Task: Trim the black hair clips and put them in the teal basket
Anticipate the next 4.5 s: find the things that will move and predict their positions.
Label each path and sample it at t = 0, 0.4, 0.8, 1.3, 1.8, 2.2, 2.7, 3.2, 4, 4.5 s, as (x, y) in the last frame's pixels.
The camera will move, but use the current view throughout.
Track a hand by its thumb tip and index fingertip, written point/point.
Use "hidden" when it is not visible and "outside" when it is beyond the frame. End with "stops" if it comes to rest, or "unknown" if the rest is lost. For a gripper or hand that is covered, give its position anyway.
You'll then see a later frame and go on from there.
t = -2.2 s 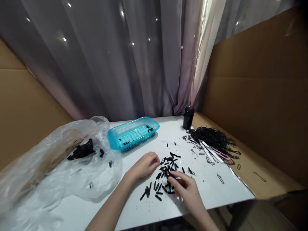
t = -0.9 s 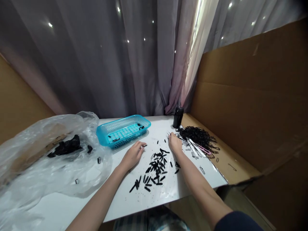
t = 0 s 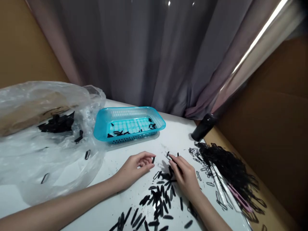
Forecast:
black-handled craft knife: (175, 164) (167, 175) (173, 173) (172, 167) (174, 167) (173, 168) (172, 173) (170, 180) (166, 180) (165, 179)
small black hair clip: (154, 160) (153, 161) (152, 158) (135, 121) stops
small black hair clip: hidden hidden hidden hidden hidden (159, 171) (153, 169) stops
left hand: (154, 164)/(156, 158) (153, 164)/(156, 159) (151, 161)/(154, 156) (145, 138)/(135, 123) (154, 182)/(160, 178) (153, 185)/(163, 177) (151, 169)/(154, 169) (152, 169)/(150, 167) (152, 171)/(147, 171) (152, 170)/(146, 170)
right hand: (172, 162)/(167, 156) (166, 180)/(159, 167) (166, 173)/(163, 167) (167, 168)/(166, 165) (170, 167)/(168, 164) (169, 168)/(167, 165) (167, 172)/(165, 168) (165, 179)/(158, 171) stops

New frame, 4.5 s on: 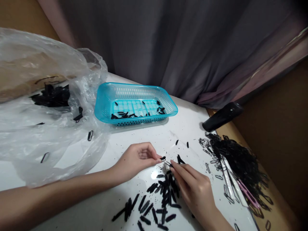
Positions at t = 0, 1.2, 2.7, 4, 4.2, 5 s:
black-handled craft knife: (175, 170) (185, 174) (174, 170) (184, 176) (187, 174) (186, 173)
left hand: (162, 160)/(154, 159) (163, 161)/(156, 159) (161, 164)/(156, 166) (163, 164)/(160, 161) (162, 160)/(166, 159) (163, 166)/(160, 168)

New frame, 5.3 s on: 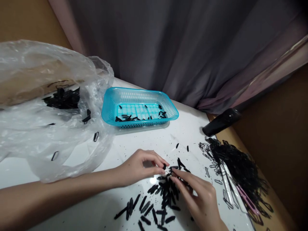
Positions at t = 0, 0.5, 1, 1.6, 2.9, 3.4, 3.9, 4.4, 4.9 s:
black-handled craft knife: (183, 182) (174, 178) (172, 177) (170, 176) (180, 184) (180, 183) (175, 180) (170, 177) (171, 180)
small black hair clip: (164, 167) (164, 170) (163, 171) (163, 172) (164, 171) (163, 172) (162, 173) (162, 174) (163, 176)
left hand: (165, 173)/(164, 174) (165, 176)/(161, 177) (164, 176)/(160, 178) (165, 177)/(160, 179) (163, 178)/(161, 178) (160, 176)/(158, 179) (160, 177)/(158, 180) (159, 178)/(158, 181) (164, 182)/(159, 181)
right hand: (177, 181)/(172, 174) (177, 182)/(171, 176) (177, 181)/(169, 177) (181, 184)/(169, 176) (178, 181)/(170, 175) (176, 183)/(168, 176) (175, 183)/(168, 177) (177, 183)/(168, 179) (178, 185)/(169, 180)

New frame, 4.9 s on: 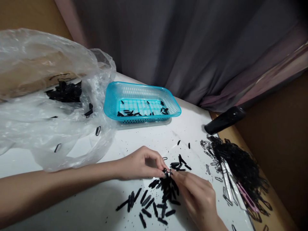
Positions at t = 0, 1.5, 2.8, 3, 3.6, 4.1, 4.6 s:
black-handled craft knife: (172, 175) (181, 181) (185, 180) stops
small black hair clip: (165, 171) (172, 149) stops
small black hair clip: hidden (163, 173) hidden hidden (163, 162) (164, 165) (165, 157)
left hand: (165, 178)/(160, 176) (161, 175)/(162, 172) (165, 163)/(169, 164) (166, 166)/(170, 164) (166, 170)/(168, 162) (165, 172)/(168, 164) (165, 159)/(171, 156)

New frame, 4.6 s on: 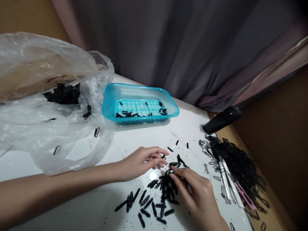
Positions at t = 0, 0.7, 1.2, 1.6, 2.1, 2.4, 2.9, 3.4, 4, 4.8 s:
black-handled craft knife: (183, 180) (183, 181) (183, 181) (183, 181) (183, 180) (183, 180) (183, 180) (180, 181) (175, 183) (183, 180)
small black hair clip: (163, 157) (162, 159) (163, 161) (161, 155) (161, 150) (162, 148) stops
small black hair clip: hidden hidden hidden hidden hidden hidden hidden (155, 182) (158, 179) (159, 170)
left hand: (163, 159)/(169, 156) (164, 164)/(170, 159) (164, 167)/(170, 161) (163, 161)/(168, 157) (162, 163)/(169, 140) (162, 168)/(165, 166) (159, 181)/(160, 182) (150, 183)/(157, 179) (152, 181)/(157, 180) (159, 172)/(156, 176)
right hand: (177, 177)/(170, 172) (177, 177)/(170, 172) (177, 177)/(170, 172) (176, 177)/(170, 171) (176, 177)/(170, 170) (176, 176)/(170, 170) (175, 178)/(170, 171) (174, 179)/(168, 172) (168, 180)/(163, 175) (175, 177)/(169, 170)

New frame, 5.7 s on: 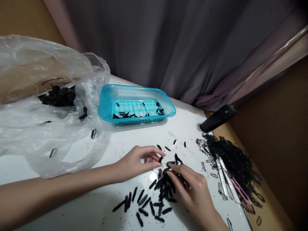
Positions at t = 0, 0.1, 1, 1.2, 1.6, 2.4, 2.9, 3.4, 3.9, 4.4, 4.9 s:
black-handled craft knife: (180, 178) (179, 178) (173, 174) (171, 172) (170, 172) (169, 172) (174, 178) (183, 178) (178, 177) (173, 175) (170, 174)
small black hair clip: (161, 159) (161, 161) (160, 166) (160, 166) (160, 166) (160, 167) (161, 167) (161, 161) (161, 166) stops
left hand: (161, 164)/(166, 157) (161, 164)/(165, 159) (160, 169)/(162, 169) (160, 169)/(162, 169) (160, 168)/(161, 169) (160, 170)/(161, 170) (162, 171)/(162, 171) (161, 167)/(166, 161) (161, 170)/(162, 170) stops
right hand: (172, 175)/(167, 169) (172, 175)/(167, 169) (172, 173)/(165, 170) (173, 172)/(166, 171) (173, 172)/(166, 170) (175, 174)/(166, 171) (172, 177)/(163, 178) (177, 174)/(170, 173) (174, 175)/(166, 171) (172, 175)/(166, 174) (172, 175)/(166, 175)

